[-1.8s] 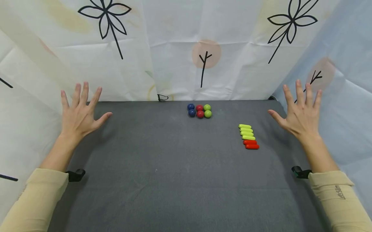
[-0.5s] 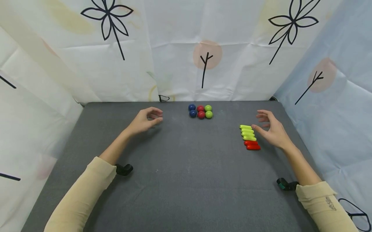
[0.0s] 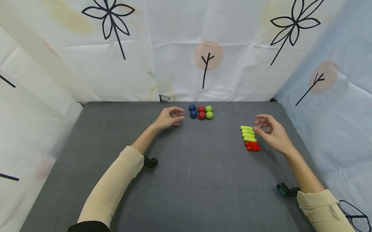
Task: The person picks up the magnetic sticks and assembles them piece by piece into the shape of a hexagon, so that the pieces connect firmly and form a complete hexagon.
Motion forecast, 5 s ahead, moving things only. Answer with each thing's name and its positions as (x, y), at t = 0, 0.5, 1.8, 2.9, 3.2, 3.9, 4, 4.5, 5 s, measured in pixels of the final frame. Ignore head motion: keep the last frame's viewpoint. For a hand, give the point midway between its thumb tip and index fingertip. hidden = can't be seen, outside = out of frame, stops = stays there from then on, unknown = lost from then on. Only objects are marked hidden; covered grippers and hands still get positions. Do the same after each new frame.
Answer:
blue magnetic ball: (194, 114) (194, 114) (194, 115) (193, 126) (192, 130) (185, 151) (183, 152) (180, 157) (179, 158)
left hand: (183, 115) (190, 113) (194, 115) (192, 124) (191, 129) (184, 150) (183, 152) (181, 157) (180, 158)
right hand: (254, 123) (252, 127) (262, 125) (252, 125) (250, 126) stops

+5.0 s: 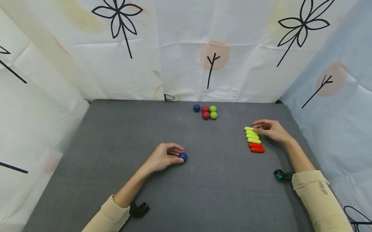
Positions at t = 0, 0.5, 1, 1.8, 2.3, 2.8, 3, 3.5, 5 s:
yellow magnetic stick: (249, 129) (250, 129) (243, 126) (206, 146) (191, 156) (191, 155) (190, 155) (188, 154) (187, 153)
right hand: (253, 128) (254, 128) (247, 125) (210, 145) (194, 154) (194, 154) (193, 153) (192, 144) (194, 107)

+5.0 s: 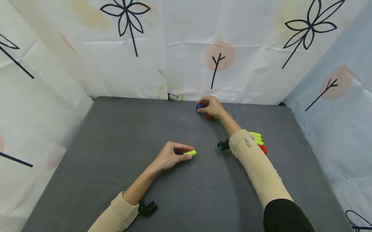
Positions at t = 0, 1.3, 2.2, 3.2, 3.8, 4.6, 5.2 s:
blue magnetic ball: (199, 108) (201, 141) (199, 149) (198, 149) stops
left hand: (193, 154) (192, 153) (195, 151) (198, 148) stops
right hand: (197, 107) (199, 143) (198, 151) (204, 147) (232, 132) (255, 133) (251, 130)

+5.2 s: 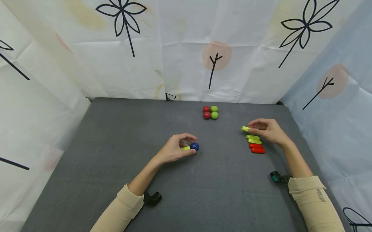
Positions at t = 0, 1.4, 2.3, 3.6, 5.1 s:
blue magnetic ball: (194, 147) (194, 146) (189, 144) (186, 143) (183, 140)
red magnetic ball: (207, 115) (207, 115) (207, 115) (206, 115) (207, 139)
yellow magnetic stick: (247, 130) (204, 145) (200, 144) (197, 143) (195, 140)
right hand: (249, 129) (206, 145) (203, 145) (205, 116) (206, 141)

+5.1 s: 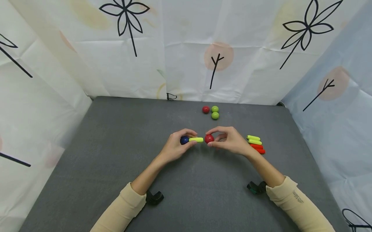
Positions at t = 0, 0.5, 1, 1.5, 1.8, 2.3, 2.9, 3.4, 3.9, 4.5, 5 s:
red magnetic ball: (209, 139) (207, 141) (204, 141) (203, 142) (202, 142) (201, 141) stops
yellow magnetic stick: (253, 138) (253, 138) (253, 138) (253, 138) (253, 138) (253, 138) (252, 136) (232, 136) (216, 141) (209, 143) (209, 144)
left hand: (196, 140) (199, 141) stops
right hand: (207, 141) (205, 144) (206, 142) (210, 143) (227, 133) (252, 134) (253, 135) (233, 136) (216, 142) (209, 143) (209, 144)

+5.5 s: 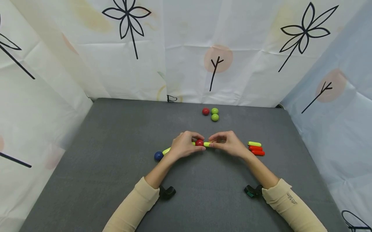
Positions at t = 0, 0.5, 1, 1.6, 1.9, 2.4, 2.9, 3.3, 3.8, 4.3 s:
red magnetic ball: (206, 111) (206, 111) (206, 111) (206, 111) (206, 111) (206, 111) (209, 109) (218, 121) (221, 139) (218, 141)
right hand: (209, 144) (211, 142) (219, 128) (213, 110) (206, 108) (205, 110) (208, 109) (218, 121) (221, 140) (217, 143)

